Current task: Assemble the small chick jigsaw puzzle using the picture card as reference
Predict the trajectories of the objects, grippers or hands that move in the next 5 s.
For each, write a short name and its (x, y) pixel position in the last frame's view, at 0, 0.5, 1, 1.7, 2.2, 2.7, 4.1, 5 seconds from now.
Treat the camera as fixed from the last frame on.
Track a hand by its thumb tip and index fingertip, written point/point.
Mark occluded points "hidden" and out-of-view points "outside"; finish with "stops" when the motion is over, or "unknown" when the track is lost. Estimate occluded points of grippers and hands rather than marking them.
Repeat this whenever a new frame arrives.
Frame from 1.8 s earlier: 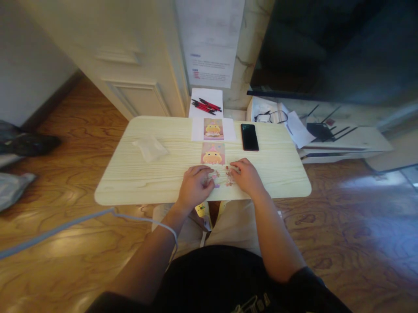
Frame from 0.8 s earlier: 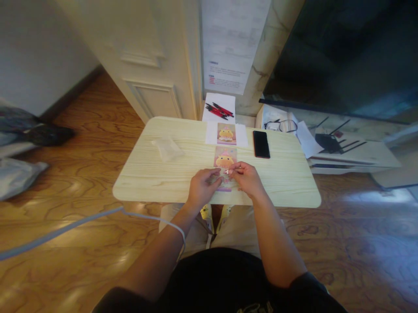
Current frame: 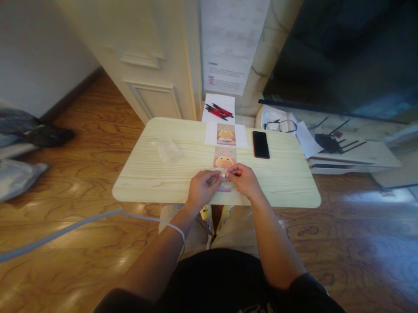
small pale pink jigsaw piece: (224, 174) (219, 169) (216, 169) (217, 170) hidden hidden hidden hidden
left hand: (221, 178)/(221, 173) (205, 173)/(209, 167) (209, 176)/(214, 170) (213, 180)/(216, 172) (215, 183)/(218, 169) (214, 181)/(217, 168) (210, 182)/(218, 176) (212, 180)/(216, 170)
right hand: (225, 174)/(228, 172) (222, 169)/(222, 168) (220, 167)/(219, 167) (225, 165)/(223, 161) (225, 165)/(223, 161) (226, 165)/(223, 162) (219, 180)/(219, 177) (221, 174)/(219, 172)

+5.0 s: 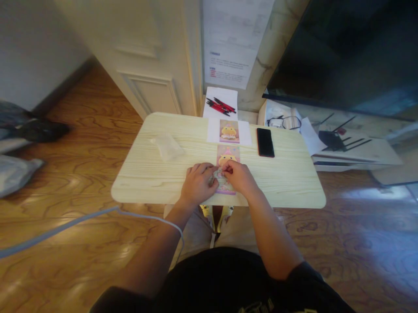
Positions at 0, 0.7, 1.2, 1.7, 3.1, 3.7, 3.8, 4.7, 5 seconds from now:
left hand: (215, 179)/(219, 169) (216, 178)/(218, 174) (214, 174)/(217, 168) (216, 182)/(221, 176) (212, 180)/(220, 173) (220, 191)/(224, 188) (221, 192)/(224, 188) (219, 192)/(226, 184) (212, 180)/(217, 173)
right hand: (224, 173)/(223, 171) (224, 174)/(222, 173) (225, 174)/(224, 174) (234, 169)/(226, 165) (236, 177)/(232, 174) (256, 181)/(249, 178) (256, 182)/(250, 178) (255, 183)/(253, 180) (254, 182)/(255, 182)

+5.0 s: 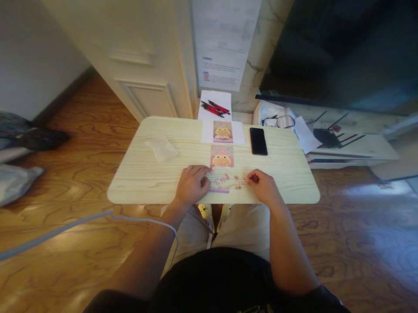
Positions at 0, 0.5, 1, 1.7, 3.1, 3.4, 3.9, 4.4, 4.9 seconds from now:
small pink patterned jigsaw piece: (247, 179) (227, 169) (224, 170) (221, 171) (234, 167) stops
left hand: (206, 179)/(211, 172) (208, 181)/(215, 175) (206, 180)/(214, 174) (192, 176)/(199, 166) (208, 179)/(216, 168) stops
right hand: (248, 180)/(248, 180) (227, 172)/(225, 170) (224, 171)/(221, 168) (223, 172)/(218, 171) (234, 167)/(233, 166) (237, 168)/(235, 167) (234, 169)/(232, 167) (235, 167)/(233, 169) (235, 164)/(234, 165)

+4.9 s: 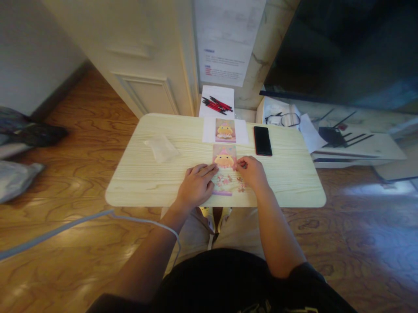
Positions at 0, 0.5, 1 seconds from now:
right hand: (238, 165)/(237, 166) (241, 165)/(240, 165) (247, 176)/(242, 174)

